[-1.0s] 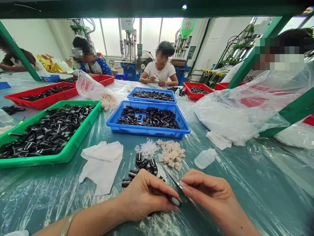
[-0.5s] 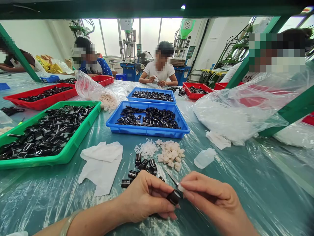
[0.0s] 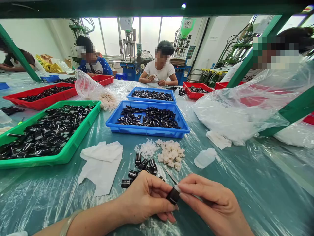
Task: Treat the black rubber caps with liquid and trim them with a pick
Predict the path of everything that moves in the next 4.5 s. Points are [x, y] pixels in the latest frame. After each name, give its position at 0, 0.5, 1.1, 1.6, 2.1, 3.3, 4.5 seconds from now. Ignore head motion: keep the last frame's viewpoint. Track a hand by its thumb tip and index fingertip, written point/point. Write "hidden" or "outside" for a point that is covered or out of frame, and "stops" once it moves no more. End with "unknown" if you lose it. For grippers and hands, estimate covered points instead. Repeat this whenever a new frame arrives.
black rubber cap: [173, 195] [171, 194] [171, 195] [157, 166] [156, 165] [161, 173] [160, 178]
thin metal pick: [188, 197] [186, 195] [186, 196] [183, 192] [185, 198] stops
left hand: [179, 209]/[184, 201] [178, 205]/[183, 200] [179, 207]/[179, 207] [153, 152]/[163, 165] [145, 146]/[162, 164] [167, 180]/[167, 177] [161, 184]/[168, 188]
right hand: [182, 195]/[174, 190] [176, 193]/[168, 192] [176, 196]/[165, 192] [175, 177]/[165, 172] [157, 150]/[154, 155] [165, 163]/[167, 165] [164, 175]/[160, 172]

